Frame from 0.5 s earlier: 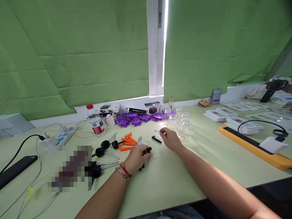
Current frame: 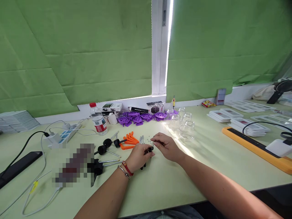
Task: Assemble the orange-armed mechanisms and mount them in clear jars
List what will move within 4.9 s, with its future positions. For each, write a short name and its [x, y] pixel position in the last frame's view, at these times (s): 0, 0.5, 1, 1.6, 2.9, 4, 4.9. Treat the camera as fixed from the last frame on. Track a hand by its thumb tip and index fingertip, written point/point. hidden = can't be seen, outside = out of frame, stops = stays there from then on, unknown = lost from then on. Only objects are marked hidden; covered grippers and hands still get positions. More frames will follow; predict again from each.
black plastic nozzle piece: [149, 150] [149, 149] [148, 150] [149, 156] [149, 163] stops
black plastic nozzle piece: [158, 138] [158, 138] [158, 138] [158, 138] [157, 137] [157, 135] [150, 149]
left hand: [154, 153]/[150, 156] [155, 154]/[150, 157] [154, 153]/[154, 155] [152, 151]/[149, 151] [149, 152]/[147, 152] [149, 152]/[148, 152] [153, 151]/[153, 152]
right hand: [155, 143]/[151, 141] [156, 144]/[150, 143] [154, 149]/[147, 151] [153, 150]/[149, 151] [160, 138]/[159, 140] [160, 134]/[160, 138] [159, 138]/[158, 136]

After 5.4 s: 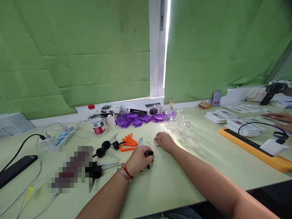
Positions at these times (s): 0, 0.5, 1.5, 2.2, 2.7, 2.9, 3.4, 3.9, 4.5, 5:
black plastic nozzle piece: [150, 153] [151, 153] [150, 153] [151, 152] [152, 152] [151, 152] [152, 154] [152, 155] [159, 157] [157, 158]
bunch of black nozzle pieces: [144, 166] [144, 166] [144, 166] [144, 166] [144, 166] [144, 166] [144, 166] [144, 166] [144, 166] [149, 161]
small metal spring: [158, 145] [158, 145] [160, 146] [152, 149] [153, 145] [155, 148] [152, 152] hidden hidden hidden
left hand: [154, 157]/[153, 157] [155, 157]/[153, 158] [154, 156]/[153, 158] [154, 156]/[152, 159] [155, 156]/[153, 159] [155, 156]/[152, 159] [155, 155]/[153, 159] [153, 155]/[150, 156] [148, 174]/[142, 158] [155, 175]/[148, 157]
right hand: [156, 139]/[153, 141] [155, 142]/[152, 143] [163, 147]/[161, 143] [153, 152]/[153, 150] [157, 146]/[156, 145] [158, 146]/[156, 146] [155, 153]/[154, 153] [153, 153]/[154, 153] [156, 149]/[157, 150] [153, 149]/[156, 150]

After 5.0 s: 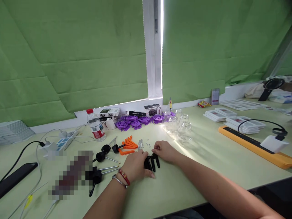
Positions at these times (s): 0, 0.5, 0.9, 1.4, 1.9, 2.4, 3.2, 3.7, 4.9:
black plastic nozzle piece: [153, 164] [155, 165] [156, 163] [156, 162] [159, 141] stops
black plastic nozzle piece: [157, 161] [166, 156] [161, 150] [160, 156] [158, 158] [159, 151] [172, 141] hidden hidden
bunch of black nozzle pieces: [148, 164] hidden hidden hidden [147, 163] [147, 163] [158, 146] [155, 142] [154, 142]
left hand: [155, 178]/[148, 159] [160, 173]/[158, 153] [161, 170]/[158, 151] [162, 169]/[159, 150] [146, 147]/[146, 138] [140, 142]/[141, 139] [140, 142]/[142, 141] [143, 143]/[145, 143] [147, 147]/[149, 146]
right hand: [153, 151]/[156, 152] [160, 152]/[161, 150] [159, 151]/[159, 148] [160, 152]/[157, 149] [153, 148]/[150, 148] [145, 174]/[139, 157] [155, 152]/[152, 140] [153, 146]/[149, 138] [153, 146]/[150, 136]

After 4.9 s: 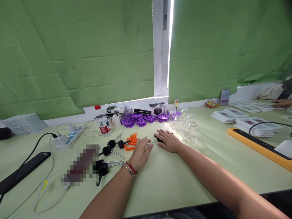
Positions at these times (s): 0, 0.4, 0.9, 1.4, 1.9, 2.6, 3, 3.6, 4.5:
black hub with metal rod: [112, 144] [112, 144] [112, 144] [112, 144] [112, 144] [127, 129] [131, 136] [127, 136] [136, 139]
orange lever arm: [129, 148] [129, 148] [129, 148] [129, 148] [129, 148] [129, 148] [129, 148] [133, 151] [158, 125]
left hand: [152, 144]/[153, 143] [152, 144]/[154, 143] [136, 130]/[138, 131] [121, 131]/[120, 133] [115, 143]/[113, 141] [129, 127]/[127, 126] [132, 133]/[131, 131] [125, 130]/[128, 131] [141, 138]/[141, 135]
right hand: [157, 144]/[154, 134] [158, 142]/[155, 132] [164, 133]/[160, 128] [163, 135]/[159, 131] [163, 136]/[159, 133] [162, 136]/[159, 134] [150, 148]/[146, 147] [141, 152]/[137, 152] [162, 133]/[161, 130]

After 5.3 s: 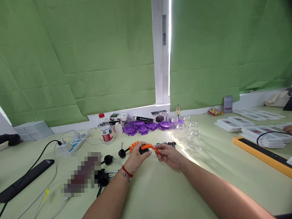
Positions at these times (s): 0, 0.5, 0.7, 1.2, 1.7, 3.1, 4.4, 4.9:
black hub with metal rod: [144, 150] [145, 154] [144, 152] [138, 148] [138, 148] [155, 162] [154, 163] [151, 160]
orange lever arm: [150, 147] [149, 149] [148, 147] [142, 143] [142, 143] [157, 158] [152, 158] [157, 158]
silver coil spring: [149, 150] [149, 150] [149, 150] [149, 150] [148, 150] [157, 150] hidden hidden
left hand: [152, 152]/[150, 147] [145, 144]/[150, 147] [143, 144]/[147, 145] [137, 141]/[140, 141] [137, 142]/[140, 142] [156, 151]/[159, 156] [154, 151]/[156, 156] [151, 148]/[153, 151]
right hand: [157, 151]/[155, 149] [157, 152]/[155, 151] [156, 150]/[155, 149] [154, 159]/[151, 159] [155, 160]/[147, 155] [160, 148]/[158, 147] [156, 154]/[152, 155] [153, 160]/[149, 159]

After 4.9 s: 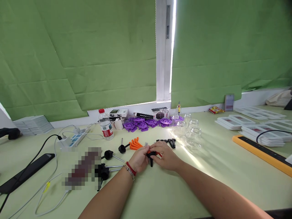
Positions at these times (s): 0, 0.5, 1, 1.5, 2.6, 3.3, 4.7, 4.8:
black plastic nozzle piece: [171, 143] [171, 143] [171, 143] [174, 139] [156, 147] [157, 147] [156, 150] [156, 150]
black hub with metal rod: [151, 156] [151, 156] [150, 154] [149, 152] [141, 141] [141, 141] [146, 140] [146, 140]
orange lever arm: [158, 154] [148, 153] [153, 148] [152, 146] [143, 135] [144, 134] [147, 135] [147, 135]
left hand: [151, 144]/[153, 147] [152, 148]/[152, 148] [150, 150]/[151, 147] [148, 148]/[149, 145] [140, 139]/[141, 136] [140, 139]/[141, 136] [148, 141]/[145, 138] [150, 143]/[145, 138]
right hand: [153, 156]/[149, 154] [152, 158]/[148, 154] [173, 137]/[174, 137] [177, 143]/[175, 141] [159, 149]/[156, 149] [158, 150]/[154, 148] [157, 153]/[156, 152] [156, 153]/[157, 152]

